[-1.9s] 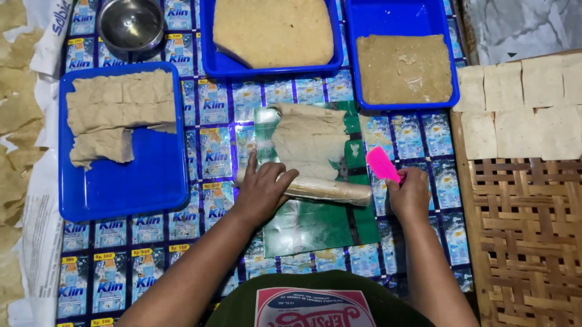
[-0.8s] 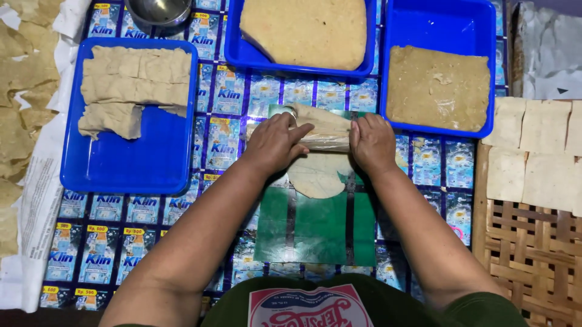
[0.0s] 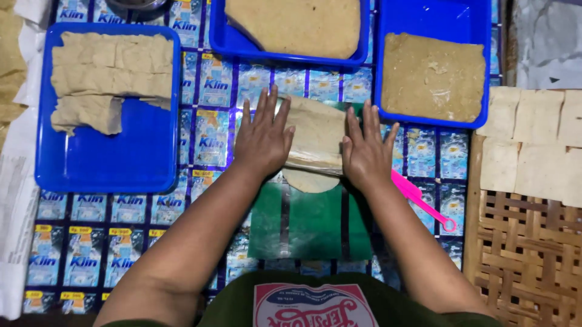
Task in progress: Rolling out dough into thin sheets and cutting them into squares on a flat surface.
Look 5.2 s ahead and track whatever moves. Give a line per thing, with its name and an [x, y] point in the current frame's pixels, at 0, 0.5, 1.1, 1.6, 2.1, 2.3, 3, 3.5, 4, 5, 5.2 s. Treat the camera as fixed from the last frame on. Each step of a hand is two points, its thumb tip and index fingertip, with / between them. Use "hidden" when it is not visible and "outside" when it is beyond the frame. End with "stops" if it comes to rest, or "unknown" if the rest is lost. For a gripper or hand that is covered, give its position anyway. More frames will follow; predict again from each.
plastic-wrapped rolling pin: [314, 163] [320, 146] [310, 150] [309, 120] [307, 145] [307, 145] [304, 129] [309, 137] [302, 172] [231, 143] [230, 142]
pink plastic spatula: [419, 200] [419, 200] [419, 200] [419, 200] [419, 200] [419, 200] [419, 200] [419, 200] [419, 200] [370, 229] [350, 238]
left hand: [295, 128]/[290, 100] [295, 111]/[285, 82] [288, 137]/[280, 112] [279, 78]/[266, 49] [283, 144]/[277, 118] [284, 137]/[276, 111] [275, 110]/[271, 82] [278, 99]/[267, 67] [275, 168]/[270, 141] [226, 185]/[211, 169] [224, 185]/[211, 170]
right hand: [351, 136]/[354, 110] [350, 115]/[353, 91] [336, 133]/[348, 108] [338, 75]/[354, 47] [335, 142]/[351, 116] [335, 132]/[350, 108] [330, 108]/[342, 79] [340, 101]/[350, 77] [331, 167]/[342, 140] [369, 226]/[378, 222] [349, 236]/[359, 235]

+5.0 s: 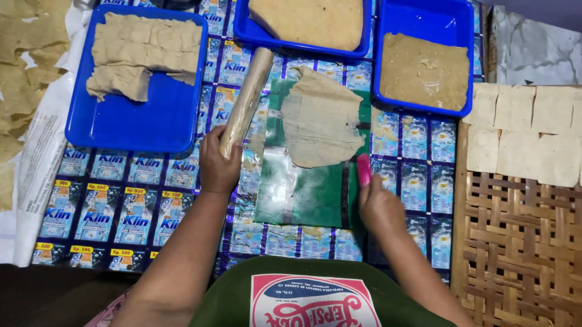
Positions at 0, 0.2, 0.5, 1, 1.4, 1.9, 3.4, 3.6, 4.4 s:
pink plastic spatula: [366, 180] [349, 186] [346, 168] [350, 116] [405, 133] [390, 128] [300, 179] [299, 168] [354, 128]
right hand: [363, 189]/[370, 188] [345, 197]/[353, 199] [345, 175]/[351, 176] [349, 122]/[356, 124] [399, 136]/[402, 136] [387, 133]/[388, 134] [299, 188]/[310, 183] [300, 178]/[310, 174] [359, 138]/[360, 135]

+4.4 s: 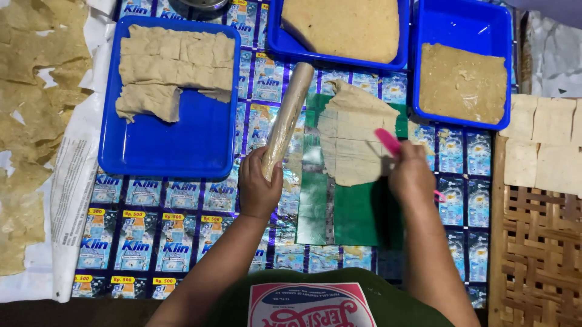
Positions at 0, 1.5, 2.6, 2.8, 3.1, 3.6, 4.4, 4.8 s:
plastic-wrapped rolling pin: [287, 121] [286, 125] [284, 128] [286, 134] [286, 134] [282, 134] stops
pink plastic spatula: [397, 153] [388, 168] [411, 146] [418, 128] [417, 156] [376, 205] [329, 197] [374, 201]
left hand: [277, 161]/[267, 147] [274, 163]/[265, 149] [273, 168]/[263, 153] [272, 171]/[262, 156] [271, 169]/[262, 154] [270, 170]/[260, 155] stops
right hand: [397, 160]/[397, 155] [384, 169]/[387, 167] [409, 145]/[405, 144] [421, 127]/[413, 126] [416, 153]/[418, 155] [373, 211]/[373, 207] [329, 190]/[328, 193] [371, 198]/[372, 201]

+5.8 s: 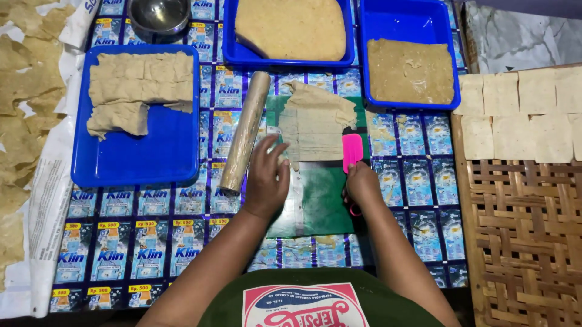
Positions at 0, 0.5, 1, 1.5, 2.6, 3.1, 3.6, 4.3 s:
pink plastic spatula: [353, 164] [319, 156] [344, 170] [358, 179] [415, 131] hidden hidden [373, 184]
cut rectangular dough piece: [320, 148] [322, 145] [311, 161] [328, 123] outside outside outside hidden
left hand: [284, 162]/[288, 146] [302, 137]/[313, 145] [308, 139]/[305, 137] [330, 123]/[332, 120] outside unknown
right hand: [346, 170]/[348, 180] [322, 175]/[322, 173] [340, 189]/[350, 174] [363, 185]/[360, 177] outside outside outside [357, 208]/[365, 188]

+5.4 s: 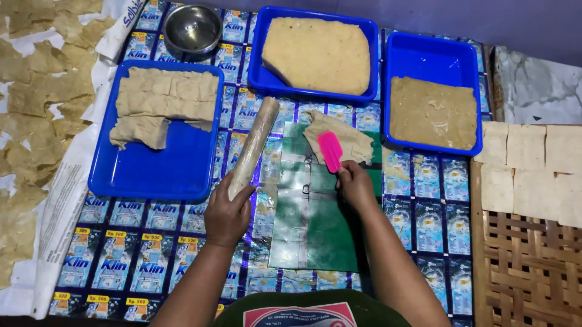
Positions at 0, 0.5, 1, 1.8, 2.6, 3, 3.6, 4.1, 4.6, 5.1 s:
plastic-wrapped rolling pin: [252, 154] [253, 151] [255, 151] [254, 147] [325, 160] [333, 130] [335, 137] [335, 138] [336, 146] [331, 125]
pink plastic spatula: [335, 164] [375, 163] [390, 134] [349, 156] [314, 221] stops
left hand: [244, 194]/[253, 187] [243, 194]/[252, 186] [244, 194]/[254, 186] [244, 191]/[253, 183] [281, 176]/[288, 151] [312, 129]/[302, 123] [302, 123]/[298, 128] [303, 122]/[297, 127] [306, 131]/[299, 138] [301, 107]/[292, 117]
right hand: [339, 172]/[335, 169] [374, 174]/[372, 171] [398, 140]/[392, 137] [359, 156]/[350, 151] [362, 160]/[369, 140] [358, 123]/[370, 131] [361, 126]/[367, 137] [356, 123]/[364, 128] [342, 164]/[361, 148] [340, 138]/[361, 129]

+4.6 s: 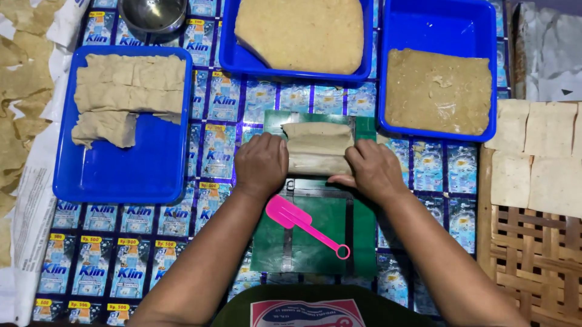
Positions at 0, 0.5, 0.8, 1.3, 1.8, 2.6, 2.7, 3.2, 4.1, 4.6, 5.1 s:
plastic-wrapped rolling pin: [315, 164] [312, 135] [315, 147] [313, 164] [312, 172] [311, 199] [311, 199] [304, 173] [264, 155] [264, 155] [257, 150]
pink plastic spatula: [305, 224] [305, 224] [305, 224] [305, 224] [305, 224] [305, 224] [305, 224] [305, 224] [286, 197] [337, 197] [351, 133]
rolled dough sheet: [317, 144] [317, 144] [317, 144] [317, 144] [317, 144] [317, 144] [317, 144] [317, 144] [322, 173] [321, 169] [320, 163]
left hand: [285, 140]/[279, 146] [279, 110]/[272, 120] [282, 118]/[276, 126] [281, 134]/[275, 142] [278, 148]/[280, 115] [290, 203]/[286, 172] [287, 205]/[286, 179] [273, 179]/[270, 157] [251, 202]/[236, 187] [249, 200]/[235, 185] [246, 196]/[233, 182]
right hand: [329, 176]/[352, 156] [327, 144]/[353, 132] [340, 132]/[351, 138] [342, 147]/[351, 153] [346, 151]/[343, 116] [330, 208]/[345, 175] [335, 216]/[342, 185] [337, 182]/[342, 158] [287, 219]/[289, 195] [346, 207]/[343, 191] [357, 138]/[357, 139]

